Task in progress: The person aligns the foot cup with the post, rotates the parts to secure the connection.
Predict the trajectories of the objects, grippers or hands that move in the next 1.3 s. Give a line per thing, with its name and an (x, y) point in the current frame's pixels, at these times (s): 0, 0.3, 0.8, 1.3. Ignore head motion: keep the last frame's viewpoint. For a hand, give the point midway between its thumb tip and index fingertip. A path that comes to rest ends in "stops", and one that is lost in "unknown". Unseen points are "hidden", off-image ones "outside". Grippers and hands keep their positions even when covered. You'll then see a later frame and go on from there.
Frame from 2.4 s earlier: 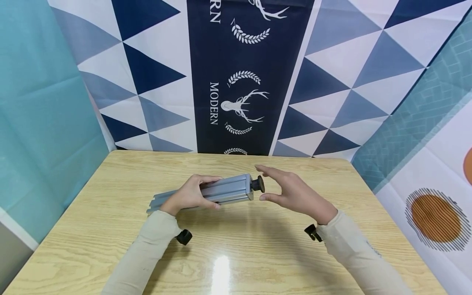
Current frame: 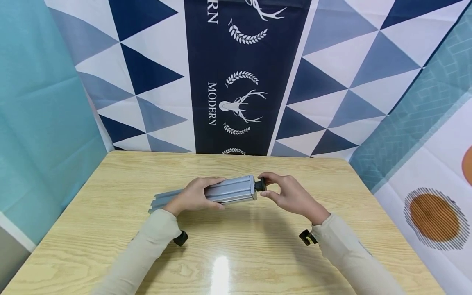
silver aluminum post: (209, 194) (220, 193) (231, 196) (235, 196)
black foot cup: (260, 185) (270, 183) (281, 193) (282, 198)
left hand: (233, 193) (217, 195) stops
right hand: (267, 186) (275, 184) (287, 193) (289, 199)

